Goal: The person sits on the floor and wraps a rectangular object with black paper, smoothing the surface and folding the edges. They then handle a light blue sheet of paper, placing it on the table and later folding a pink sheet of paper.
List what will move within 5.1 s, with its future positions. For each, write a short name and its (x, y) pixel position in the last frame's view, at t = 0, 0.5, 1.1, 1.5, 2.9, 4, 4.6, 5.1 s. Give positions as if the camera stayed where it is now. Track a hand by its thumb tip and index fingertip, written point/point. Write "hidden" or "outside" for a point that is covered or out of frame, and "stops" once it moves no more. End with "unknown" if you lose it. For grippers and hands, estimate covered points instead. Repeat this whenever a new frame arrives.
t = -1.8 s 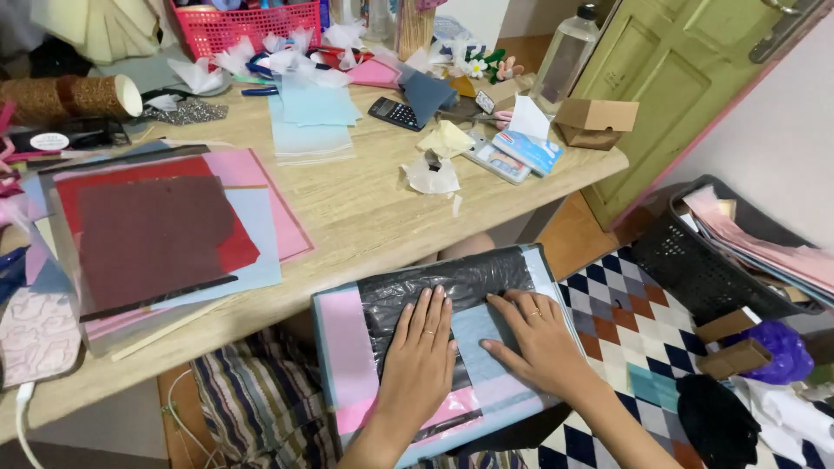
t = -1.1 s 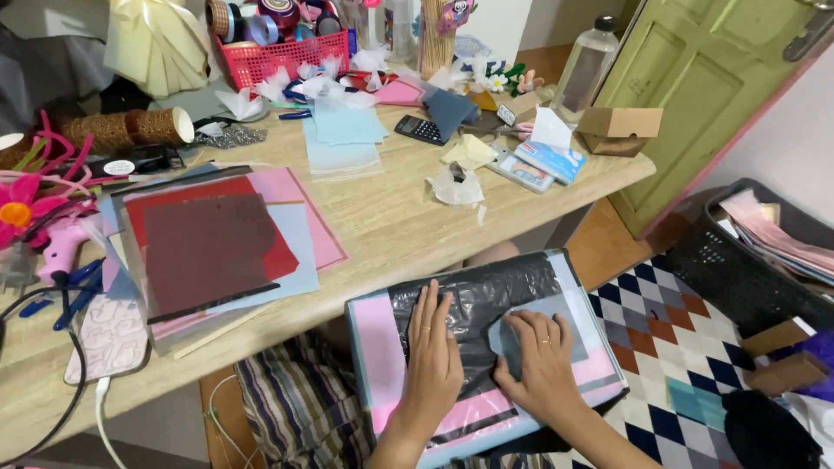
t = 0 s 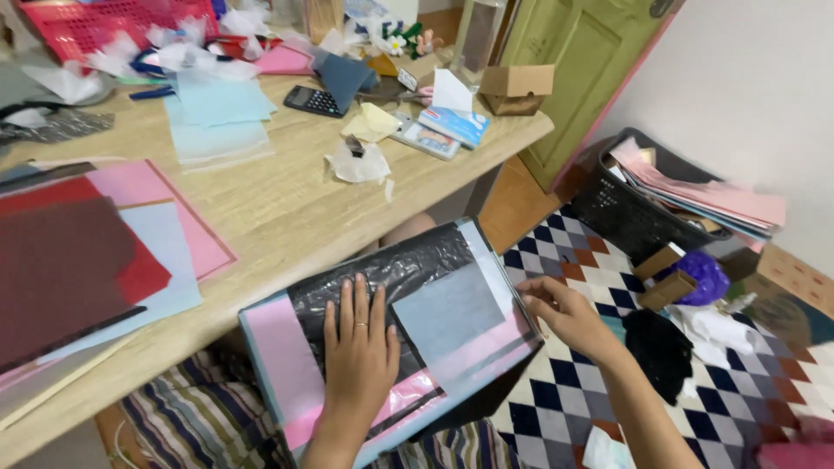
light blue paper sheet: (453, 317) (454, 313) (457, 310) (456, 310) (453, 311) (525, 303) (530, 293) (528, 291)
left hand: (392, 328)/(380, 287) (459, 371)/(467, 372) (472, 361)/(473, 367) (467, 361)/(470, 369) (460, 357)/(467, 359) (509, 285)/(522, 292) (520, 270)/(528, 274) (516, 263)/(530, 262)
right hand: (529, 300)/(516, 291) (531, 362)/(531, 313) (522, 353)/(532, 316) (467, 383)/(502, 388) (679, 318)/(667, 334) (543, 343)/(542, 336) (555, 317)/(553, 317) (568, 301)/(569, 299)

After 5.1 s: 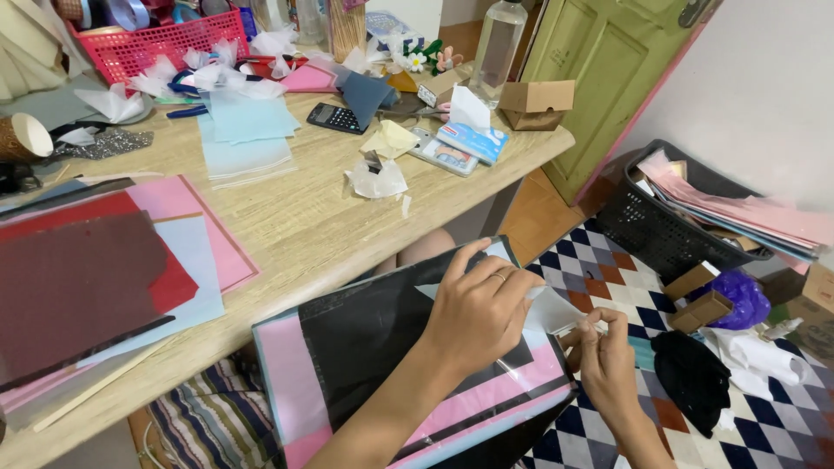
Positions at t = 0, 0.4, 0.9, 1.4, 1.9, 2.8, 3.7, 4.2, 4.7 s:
light blue paper sheet: (541, 311) (533, 309) (507, 285) (478, 271) (453, 301) (454, 324) (476, 362) stops
clear tape strip: hidden hidden hidden hidden hidden (522, 303) (648, 256) (569, 305) (541, 312)
left hand: (525, 284)/(539, 284) (522, 275)/(524, 283) (496, 241)/(501, 243) (460, 244)/(463, 252) (462, 326)/(471, 326) (449, 385)/(464, 383) (442, 415)/(456, 405) (446, 408)/(449, 409) (450, 412)/(456, 411)
right hand: (583, 323)/(585, 321) (572, 344)/(565, 341) (581, 359)/(588, 379) (535, 349)/(524, 348) (518, 308)/(512, 311) (529, 310)/(518, 305) (656, 271)/(652, 271) (590, 297)/(568, 286) (553, 307)/(545, 301)

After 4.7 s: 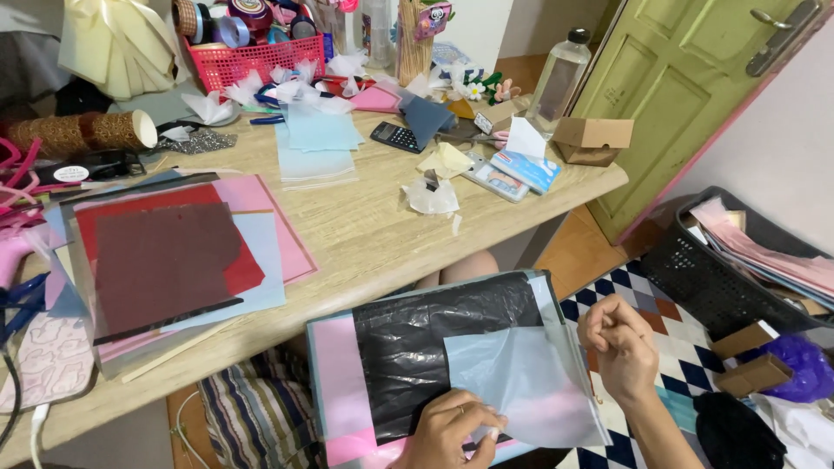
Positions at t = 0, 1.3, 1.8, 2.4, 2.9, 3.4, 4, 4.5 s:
light blue paper sheet: (521, 383) (512, 394) (511, 397) (519, 412) (518, 418) (527, 421) (526, 413) (527, 409)
clear tape strip: (589, 341) hidden hidden hidden hidden hidden (606, 360) (605, 331)
left hand: (490, 427)/(496, 426) (478, 428)/(473, 435) (476, 431)/(473, 437) (483, 445)/(476, 447) (487, 437)/(482, 439) (491, 422)/(483, 415) stops
right hand: (602, 338)/(594, 330) (552, 331)/(558, 345) (542, 344)/(539, 352) (525, 350)/(523, 362) (516, 386)/(512, 373) (531, 377)/(532, 387) (623, 327)/(647, 336) (617, 334)/(603, 309)

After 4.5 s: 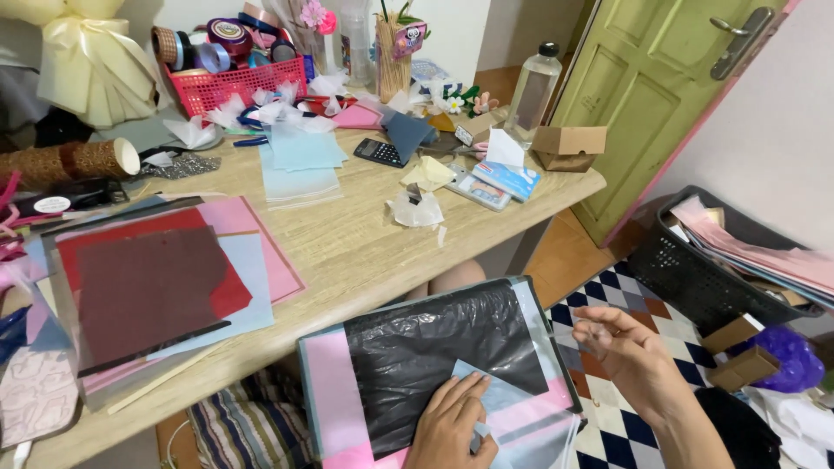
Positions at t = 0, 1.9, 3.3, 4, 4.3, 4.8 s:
light blue paper sheet: (519, 417) (136, 295) (149, 303) stops
black wrapping sheet: (440, 354) (440, 354) (440, 354) (440, 354) (432, 364) (430, 374)
left hand: (481, 432)/(477, 426) (84, 333)/outside outside/(210, 443) (337, 452)/(329, 409) (338, 450)/(329, 407) (350, 447)/(329, 404)

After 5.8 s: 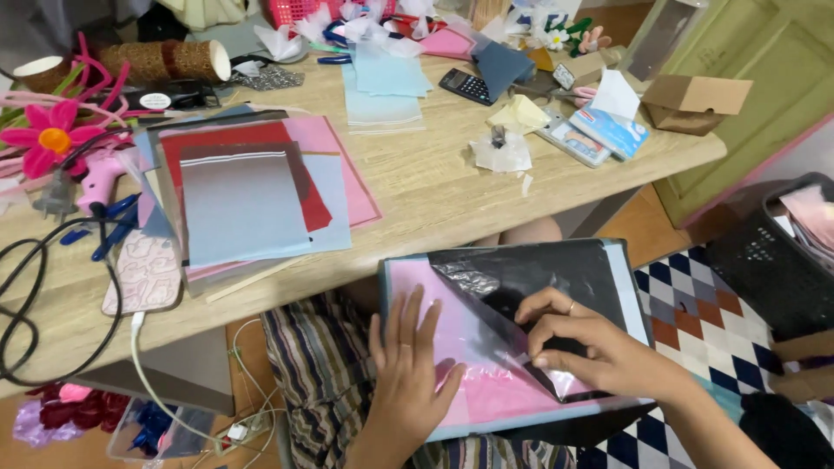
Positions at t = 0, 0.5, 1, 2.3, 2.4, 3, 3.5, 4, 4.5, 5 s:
black wrapping sheet: (537, 297) (546, 294) (546, 297) (554, 287) (551, 293) (536, 308) (529, 308) (552, 340) (550, 366) (558, 379)
box covered in pink and blue paper: (515, 339) (515, 339) (515, 339) (515, 339) (515, 339) (515, 339) (515, 339) (531, 353) (537, 359) (546, 367)
clear tape strip: hidden hidden hidden hidden hidden hidden (524, 325) (660, 281) hidden hidden
left hand: (464, 363)/(439, 302) (506, 324)/(503, 326) (497, 323)/(499, 328) (468, 310)/(470, 306) (473, 313)/(474, 310) (491, 323)/(487, 318) (498, 345)/(493, 350) (490, 389)/(490, 390) (486, 420)/(482, 422) (489, 426)/(487, 431)
right hand: (535, 357)/(535, 365) (554, 412)/(572, 397) (554, 403)/(569, 406) (815, 386)/(826, 404) (807, 375)/(814, 387) (597, 312)/(576, 319) (542, 296)/(559, 316) (664, 245)/(659, 237) (606, 274)/(583, 275) (550, 319)/(534, 296)

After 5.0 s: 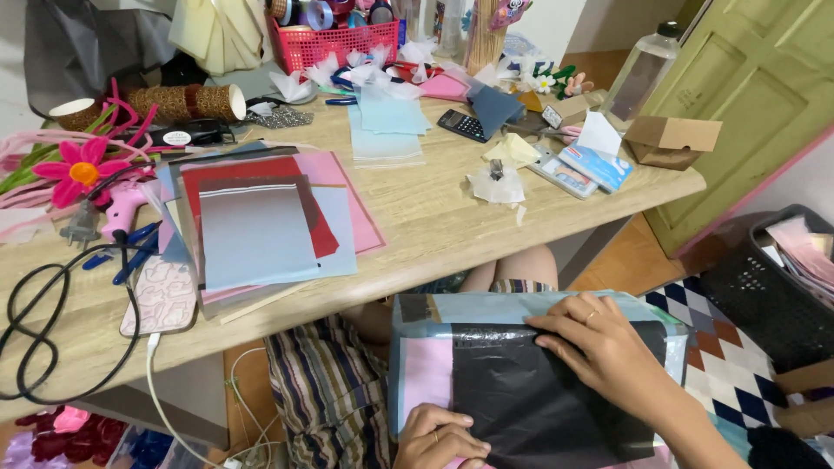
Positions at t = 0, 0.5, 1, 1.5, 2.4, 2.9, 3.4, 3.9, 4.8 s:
black wrapping sheet: (547, 393) (542, 392) (544, 395) (555, 408) (544, 382) (584, 345) (537, 276) (549, 273) (520, 309)
box covered in pink and blue paper: (537, 384) (535, 383) (534, 381) (548, 385) (522, 376) (496, 366) stops
clear tape strip: hidden hidden (471, 338) (558, 341) (697, 344) (694, 368) (692, 387) (664, 323) (614, 210)
left hand: (486, 446)/(484, 453) (480, 443)/(475, 448) (476, 442)/(473, 450) (475, 431)/(486, 468) (475, 423)/(467, 431) (496, 353)/(497, 355) (467, 241)/(465, 246) (479, 252)/(481, 194) (543, 308)/(524, 266)
right hand: (542, 341)/(526, 320) (508, 312)/(512, 320) (487, 310)/(480, 318) (594, 283)/(589, 287) (730, 332)/(689, 332) (779, 395)/(766, 386) (720, 390)/(691, 364) (697, 380)/(667, 382) (629, 204)/(624, 196)

